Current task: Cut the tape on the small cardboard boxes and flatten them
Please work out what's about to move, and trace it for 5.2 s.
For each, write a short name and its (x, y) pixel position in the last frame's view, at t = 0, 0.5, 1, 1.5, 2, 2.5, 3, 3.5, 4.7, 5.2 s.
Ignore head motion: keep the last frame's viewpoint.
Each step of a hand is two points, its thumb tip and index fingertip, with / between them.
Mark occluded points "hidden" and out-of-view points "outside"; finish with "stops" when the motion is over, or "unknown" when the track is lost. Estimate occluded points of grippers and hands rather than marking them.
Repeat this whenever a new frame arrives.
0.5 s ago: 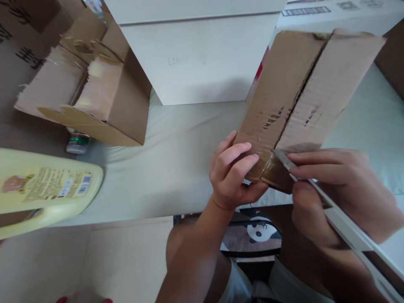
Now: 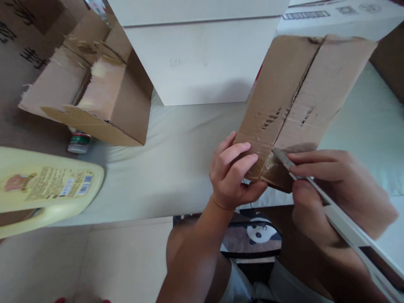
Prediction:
small taped brown cardboard box: (297, 108) (306, 108) (301, 106) (303, 108) (299, 107) (299, 107) (298, 106) (298, 107) (295, 110) (290, 108)
silver utility knife: (342, 222) (341, 217) (341, 215) (341, 205) (342, 214) (337, 221) (334, 221) (327, 224) hidden (336, 213)
left hand: (273, 180)/(261, 160) (277, 183)/(266, 167) (273, 179)/(263, 164) (279, 182)/(264, 166) (265, 176)/(263, 166) (266, 176)/(264, 165) (264, 175)/(261, 163) (264, 175)/(261, 163) (260, 175)/(255, 163) (251, 171)/(248, 158)
right hand: (295, 178)/(289, 177) (297, 176)/(289, 182) (288, 179)/(287, 179) (304, 178)/(294, 187) (292, 179)/(289, 183) (284, 178)/(284, 182) (283, 179)/(281, 183) (277, 182)/(280, 182) unknown

